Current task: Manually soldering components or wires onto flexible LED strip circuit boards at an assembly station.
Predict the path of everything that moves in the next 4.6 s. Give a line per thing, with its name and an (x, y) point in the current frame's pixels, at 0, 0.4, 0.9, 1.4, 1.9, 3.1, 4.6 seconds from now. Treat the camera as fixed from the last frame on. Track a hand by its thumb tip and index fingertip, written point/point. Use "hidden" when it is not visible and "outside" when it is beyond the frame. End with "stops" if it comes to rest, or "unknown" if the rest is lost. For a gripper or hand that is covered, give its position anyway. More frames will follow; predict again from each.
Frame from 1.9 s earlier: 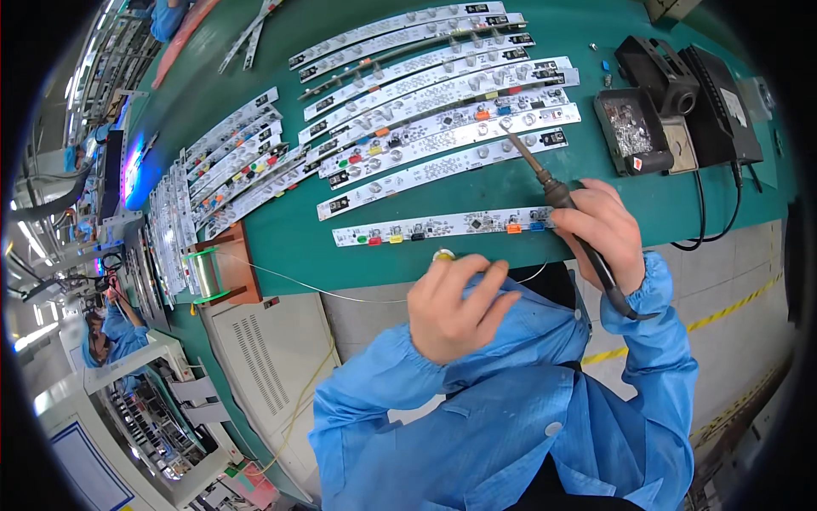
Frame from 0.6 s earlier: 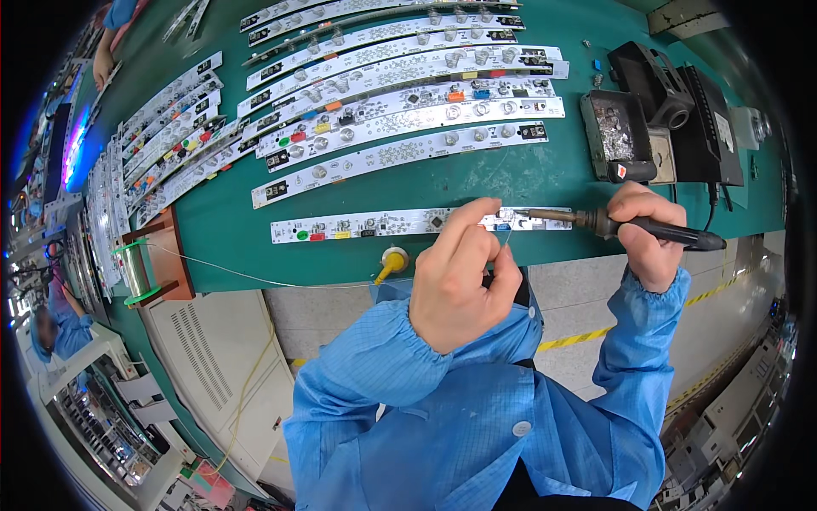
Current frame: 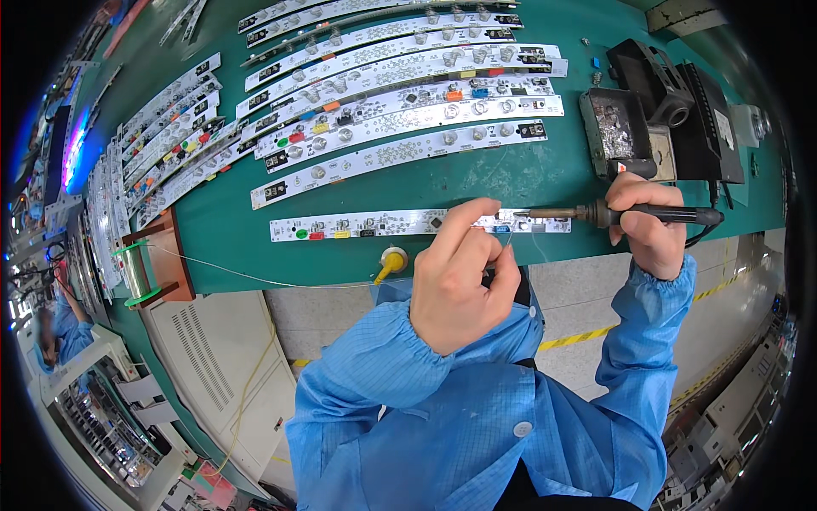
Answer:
soldering iron: (613, 213) (656, 228) (588, 200) (606, 220) (614, 208) (667, 216) (624, 212)
solder wire: (364, 284) (359, 284) (348, 297) stops
white LED circuit strip: (421, 221) (418, 221) (423, 221) (419, 228) outside stops
white LED circuit strip: (398, 152) (398, 152) (398, 152) (398, 152) (398, 152) (429, 48) (447, 214)
left hand: (500, 249)/(493, 259) (505, 255)/(498, 259) (295, 246)/(278, 218) (262, 270)/(254, 249) (235, 135)/(224, 102) (301, 229)/(327, 210) (496, 296)/(503, 288)
right hand: (631, 223)/(613, 202) (653, 250)/(655, 218) (569, 229)/(583, 200) (586, 222)/(608, 230) (589, 229)/(619, 214) (602, 241)/(665, 221) (597, 258)/(625, 221)

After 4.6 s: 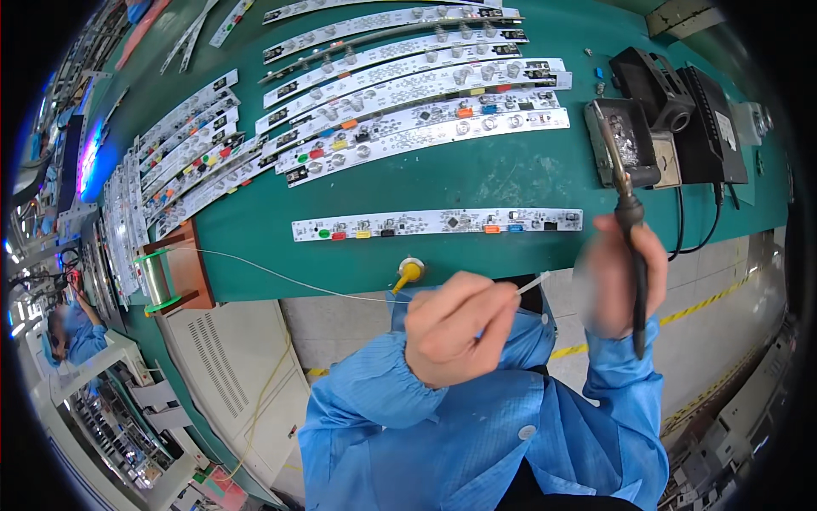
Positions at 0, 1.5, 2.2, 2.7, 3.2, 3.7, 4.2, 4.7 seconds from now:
soldering iron: (629, 217) (674, 209) (679, 195) (670, 201) (693, 223) (672, 236) (574, 195) (569, 221)
solder wire: (370, 299) (473, 288) stops
small metal spring: hidden hidden (614, 213) (611, 218) (653, 216) (609, 246) (413, 252) (433, 242)
small metal spring: hidden hidden (586, 200) (582, 205) (571, 178) (561, 157) stops
left hand: (508, 302)/(515, 294) (584, 73)/(587, 67) (590, 203)/(589, 190) (590, 204)/(592, 184) (561, 165)/(570, 161) (592, 254)/(593, 218) (406, 259)/(412, 244) (429, 225)/(437, 205)
right hand: (605, 263)/(630, 226) (659, 259)/(676, 219) (597, 231)/(686, 214) (593, 231)/(682, 223) (630, 230)/(697, 229) (581, 266)/(675, 260) (547, 226)/(567, 203) (547, 260)/(545, 218)

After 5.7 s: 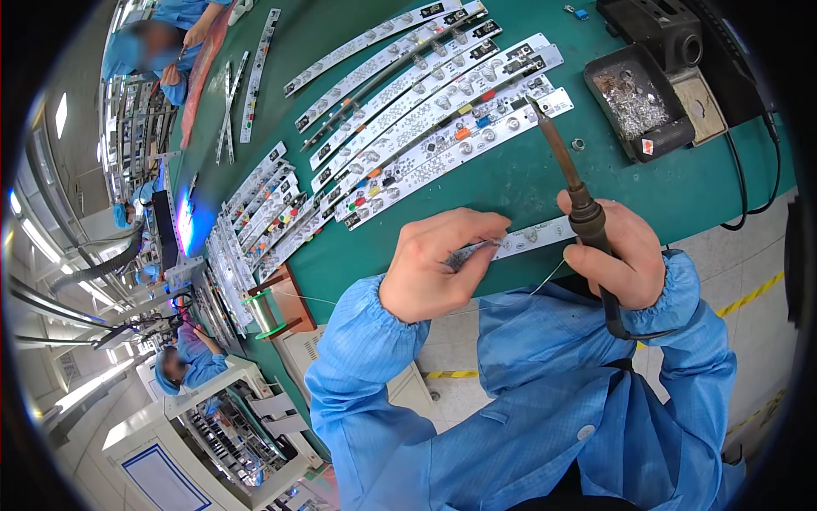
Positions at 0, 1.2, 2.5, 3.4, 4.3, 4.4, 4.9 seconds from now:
soldering iron: (587, 217) (638, 192) (637, 197) (631, 194) (638, 189) (641, 187) (609, 161)
white LED circuit strip: (479, 252) (504, 252) (503, 254) (555, 242) (493, 249) (489, 249) (471, 237)
small metal spring: (495, 241) (532, 245) hidden hidden (500, 248) (503, 245) hidden
small metal spring: (577, 144) (577, 144) (530, 235) hidden (554, 237) (558, 233) hidden
left hand: (487, 249)/(504, 225) (507, 262)/(512, 241) (513, 236)/(530, 216) (527, 241)/(553, 236) (474, 274)/(468, 248) (453, 272)/(446, 252) (449, 241)/(443, 230)
right hand: (574, 269)/(566, 220) (595, 247)/(624, 213) (584, 253)/(623, 212) (584, 251)/(617, 217) (589, 244)/(621, 200) (594, 240)/(623, 195) (591, 196)/(588, 158)

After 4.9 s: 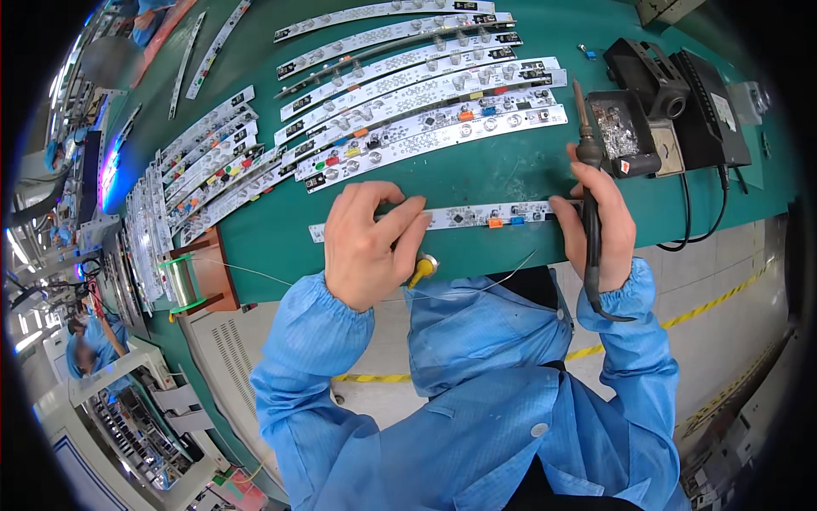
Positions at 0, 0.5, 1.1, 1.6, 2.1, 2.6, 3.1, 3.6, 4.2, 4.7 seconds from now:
soldering iron: (590, 172) (619, 204) (541, 292) (526, 286) (527, 281) (640, 256) (628, 213) (613, 202) stops
solder wire: (421, 298) (376, 295) (323, 317) (322, 318) (324, 318) (324, 317) (384, 279) stops
left hand: (420, 219)/(418, 206) (500, 292)/(506, 285) (458, 245)/(453, 249) (458, 245)/(446, 253) (461, 244)/(452, 251) (459, 256)/(449, 259) (516, 241)/(511, 246) (515, 232)/(508, 242) stops
right hand: (562, 201)/(576, 165) (578, 248)/(612, 204) (540, 316)/(541, 301) (525, 298)/(523, 288) (532, 298)/(524, 284) (629, 291)/(641, 263) (646, 223)/(637, 204) (631, 207)/(616, 191) stops

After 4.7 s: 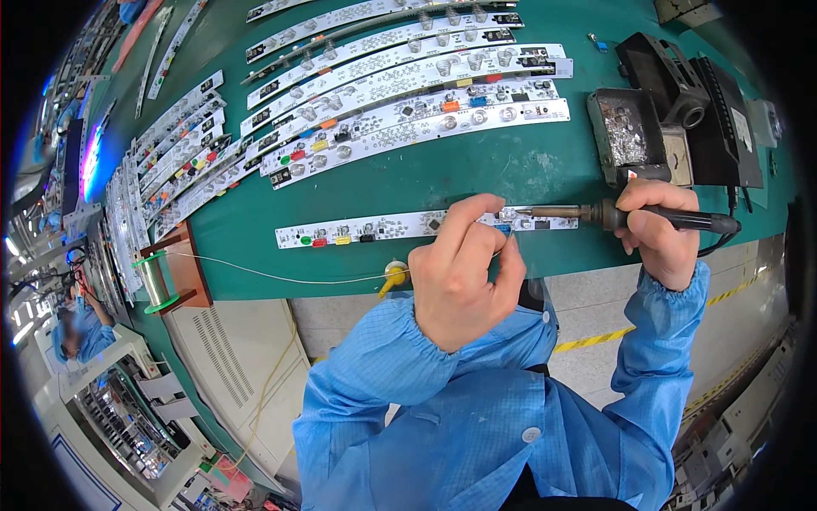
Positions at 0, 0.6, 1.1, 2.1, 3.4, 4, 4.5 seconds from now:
soldering iron: (618, 216) (648, 226) (634, 217) (647, 221) (627, 216) (640, 193) (649, 204)
solder wire: (360, 278) (359, 275) (348, 327) stops
white LED circuit strip: (428, 222) (420, 222) (420, 222) (431, 245) (474, 253) outside outside
white LED circuit strip: (281, 5) (281, 5) (281, 5) (281, 5) (281, 5) outside outside
left hand: (502, 241)/(496, 250) (502, 251)/(492, 258) (268, 255)/(268, 243) (317, 273)/(307, 249) (281, 264)/(286, 250) outside (248, 57)/(259, 32)
right hand: (636, 219)/(622, 202) (673, 254)/(662, 229) (627, 267)/(636, 213) (624, 231)/(644, 226) (610, 255)/(632, 216) (626, 241)/(643, 192) (647, 252)/(656, 206)

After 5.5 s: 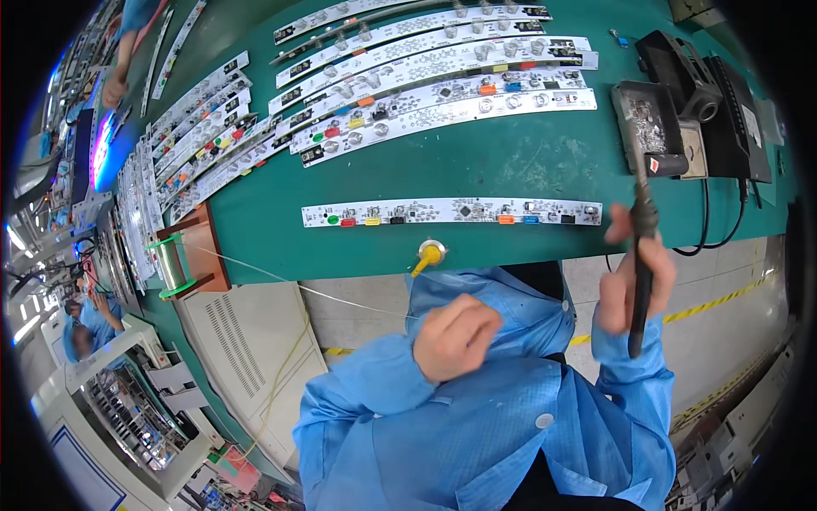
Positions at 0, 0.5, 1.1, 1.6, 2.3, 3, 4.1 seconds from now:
soldering iron: (642, 224) (644, 246) (634, 220) (636, 209) (659, 198) (645, 203) (642, 201)
solder wire: (377, 309) (399, 300) (390, 282) (387, 283) (379, 284) (406, 276) (406, 276)
white LED circuit strip: (452, 210) (452, 210) (455, 212) (453, 212) (445, 210) (451, 217) (491, 227)
left hand: (491, 318)/(494, 317) (540, 306)/(541, 302) (525, 249)/(516, 260) (527, 244)/(521, 256) (522, 258)/(519, 256) (323, 243)/(311, 221) (296, 251)/(284, 233)
right hand: (599, 281)/(638, 237) (609, 304)/(644, 276) (655, 225)/(642, 213) (655, 209)/(637, 197) (655, 236)/(664, 202) (622, 218)/(642, 200) (609, 249)/(651, 199)

